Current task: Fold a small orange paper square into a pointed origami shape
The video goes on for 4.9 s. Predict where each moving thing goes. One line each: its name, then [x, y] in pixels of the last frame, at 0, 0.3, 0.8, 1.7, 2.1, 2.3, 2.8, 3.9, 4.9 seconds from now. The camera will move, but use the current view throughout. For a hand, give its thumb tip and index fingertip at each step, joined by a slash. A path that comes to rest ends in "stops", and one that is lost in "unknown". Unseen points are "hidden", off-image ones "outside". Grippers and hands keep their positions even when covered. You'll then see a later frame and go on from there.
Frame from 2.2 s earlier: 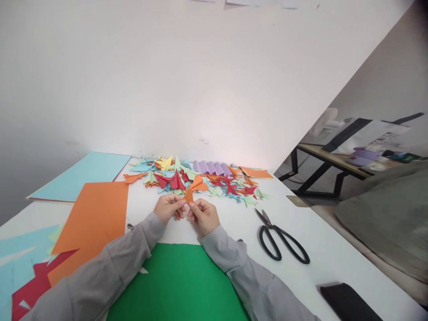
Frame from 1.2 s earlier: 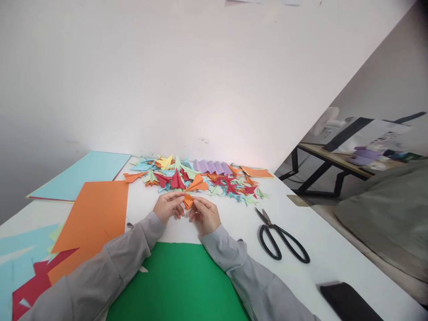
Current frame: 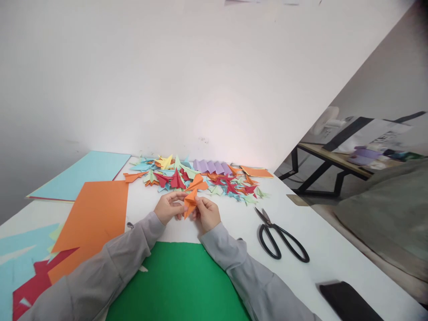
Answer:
folded orange origami paper: [191, 202] [190, 202] [189, 201] [187, 208] [188, 215] [190, 217] [188, 217] [188, 220] [184, 206]
left hand: [190, 207]/[188, 197] [188, 203]/[186, 197] [190, 204]/[185, 194] [190, 204]/[186, 209] [193, 211]/[187, 215] [195, 216]/[191, 219] [195, 218]/[190, 220] [196, 210]/[187, 221] [185, 198]/[188, 206]
right hand: [195, 195]/[193, 205] [194, 195]/[191, 206] [192, 197]/[191, 199] [189, 201]/[192, 210] [191, 200]/[190, 207] [189, 202]/[191, 210] [191, 200]/[191, 206] [190, 201]/[193, 208] [187, 203]/[191, 205]

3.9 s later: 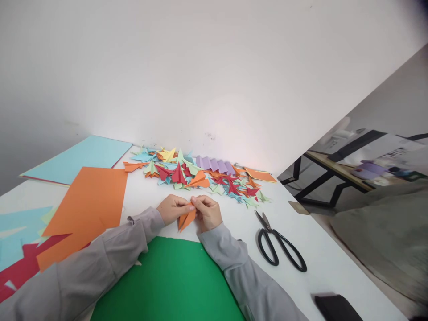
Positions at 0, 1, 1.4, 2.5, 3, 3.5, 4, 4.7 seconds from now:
folded orange origami paper: [187, 216] [184, 201] [186, 201] [187, 204] stops
left hand: [197, 207]/[186, 217] [187, 193]/[188, 202] [190, 199]/[189, 199] [183, 197]/[189, 195] [190, 205]/[189, 199] [190, 197]/[186, 195] [191, 197]/[185, 199] [190, 198]/[188, 202]
right hand: [192, 197]/[194, 205] [188, 198]/[191, 201] [189, 198]/[193, 200] [191, 201]/[194, 200] [190, 202]/[191, 200] [189, 199]/[191, 201] [189, 200]/[190, 199] [190, 201]/[189, 196]

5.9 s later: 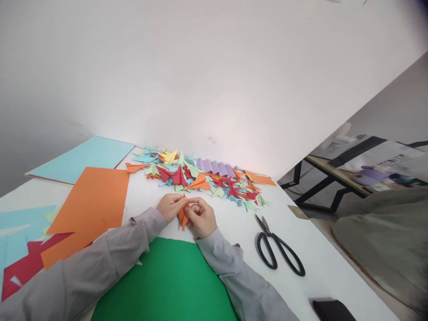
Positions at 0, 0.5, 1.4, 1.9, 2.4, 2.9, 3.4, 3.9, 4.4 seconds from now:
folded orange origami paper: [183, 214] [185, 214] [187, 204] [186, 198] [186, 191] [186, 195] [184, 195] [188, 192] [184, 197]
left hand: [188, 198]/[182, 209] [190, 195]/[183, 208] [192, 205]/[188, 199] [186, 193]/[186, 194] [185, 194]/[180, 193] [185, 191]/[182, 194] [183, 189]/[179, 192] [189, 194]/[187, 192] [185, 195]/[184, 195]
right hand: [183, 207]/[186, 202] [187, 203]/[188, 203] [188, 204]/[190, 198] [189, 202]/[192, 196] [191, 203]/[187, 197] [188, 206]/[183, 201] [188, 208]/[185, 197] [197, 197]/[192, 201] [193, 203]/[189, 197]

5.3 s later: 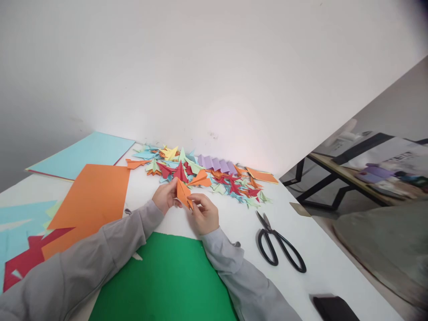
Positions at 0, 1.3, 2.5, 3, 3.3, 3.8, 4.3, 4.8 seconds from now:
left hand: [182, 179]/[186, 189] [189, 193]/[188, 191] [189, 196]/[188, 192] [187, 189]/[186, 191] [188, 191]/[187, 193] [191, 197]/[188, 194] [190, 196]/[188, 193] [193, 199]/[190, 196]

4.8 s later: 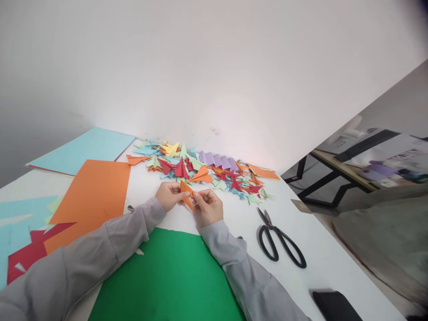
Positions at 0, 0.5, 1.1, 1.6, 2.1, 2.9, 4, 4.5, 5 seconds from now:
right hand: [193, 192]/[197, 195] [196, 191]/[196, 193] [192, 192]/[192, 200] stops

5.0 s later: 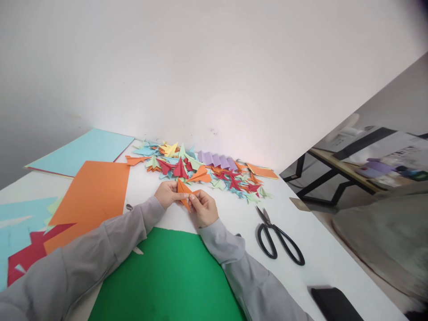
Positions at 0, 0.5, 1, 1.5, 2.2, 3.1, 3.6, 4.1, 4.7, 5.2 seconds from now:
folded orange origami paper: [184, 192] [185, 191] [185, 192] [187, 192] [189, 193] [200, 194] [200, 195] [198, 196] stops
left hand: [192, 197]/[189, 191] [190, 193]/[187, 189] [191, 194]/[188, 191] [190, 189]/[188, 191] [192, 192]/[190, 190] [191, 195]/[195, 184] [195, 196]/[195, 195] [193, 191]/[186, 190] stops
right hand: [189, 193]/[192, 201] [188, 195]/[191, 201] [189, 194]/[191, 201] [192, 190]/[192, 202] [190, 192]/[192, 193] [197, 189]/[199, 194] [195, 191]/[195, 195] [192, 192]/[193, 194] [189, 193]/[189, 196] [188, 194]/[189, 198]

